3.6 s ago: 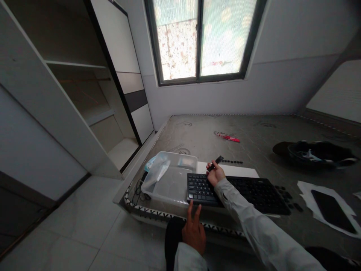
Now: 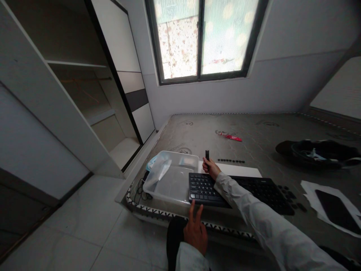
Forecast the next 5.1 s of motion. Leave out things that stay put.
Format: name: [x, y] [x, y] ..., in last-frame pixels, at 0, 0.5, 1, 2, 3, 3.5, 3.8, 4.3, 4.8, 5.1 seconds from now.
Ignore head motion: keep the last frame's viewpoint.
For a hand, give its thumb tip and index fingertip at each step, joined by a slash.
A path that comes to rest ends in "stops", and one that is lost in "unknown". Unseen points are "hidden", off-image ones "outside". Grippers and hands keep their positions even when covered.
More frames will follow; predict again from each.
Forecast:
black keycap puller tool: [208, 160] [201, 159] [200, 159] [212, 161] [201, 166] [202, 168] [207, 166] [221, 163] [217, 164] [215, 163]
right hand: [204, 159]/[205, 161] [198, 159]/[200, 161] [197, 161]/[199, 162] [207, 160]/[209, 162] [197, 165]/[198, 169] [198, 168]/[197, 168] [202, 163]/[203, 168] [214, 161]/[218, 168] [212, 159]/[213, 167] [209, 159]/[211, 166]

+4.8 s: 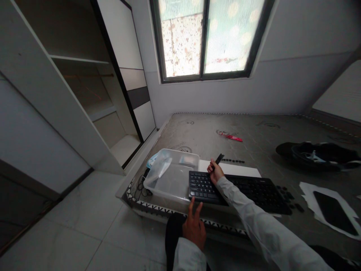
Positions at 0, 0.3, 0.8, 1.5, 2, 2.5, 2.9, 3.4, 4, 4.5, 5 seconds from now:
black keycap puller tool: [217, 163] [215, 162] [215, 161] [201, 167] [206, 164] [210, 171] [208, 171] [217, 162] [216, 162] [215, 163] [201, 164]
right hand: [212, 157]/[213, 166] [209, 158]/[212, 165] [208, 158]/[211, 165] [198, 168]/[197, 166] [202, 163]/[201, 165] [206, 173]/[209, 174] [207, 176]/[209, 176] [215, 157]/[214, 166] [215, 157]/[213, 166] [213, 157]/[212, 166] [197, 163]/[197, 166]

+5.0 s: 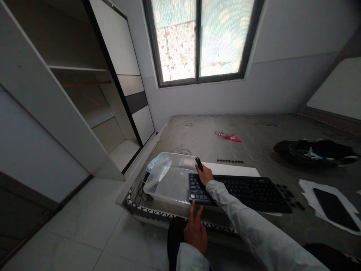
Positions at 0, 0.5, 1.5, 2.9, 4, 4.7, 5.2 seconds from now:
black keycap puller tool: [200, 166] [195, 171] [216, 167] [246, 210] [277, 192] [279, 187] [280, 189]
small black keycap: hidden hidden hidden hidden [266, 190] [220, 154] hidden
left hand: [198, 226]/[202, 206] [198, 225]/[202, 207] [199, 228]/[203, 209] [212, 210]/[209, 198] [270, 196]/[270, 191] [222, 154]/[219, 153] [219, 158]/[216, 157]
right hand: [196, 166]/[196, 169] [195, 173]/[195, 172] [210, 166]/[215, 173] [239, 205]/[232, 200] [267, 192]/[266, 197] [279, 185]/[273, 186] [275, 186]/[272, 188]

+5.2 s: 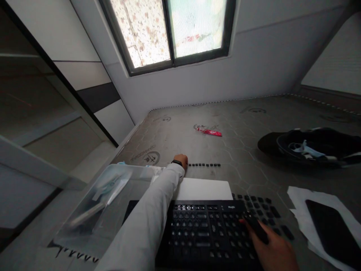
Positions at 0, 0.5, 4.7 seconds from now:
black keycap puller tool: [255, 227] [255, 227] outside
right hand: [247, 223]/[244, 221] [247, 223]/[244, 221] outside/[254, 261]

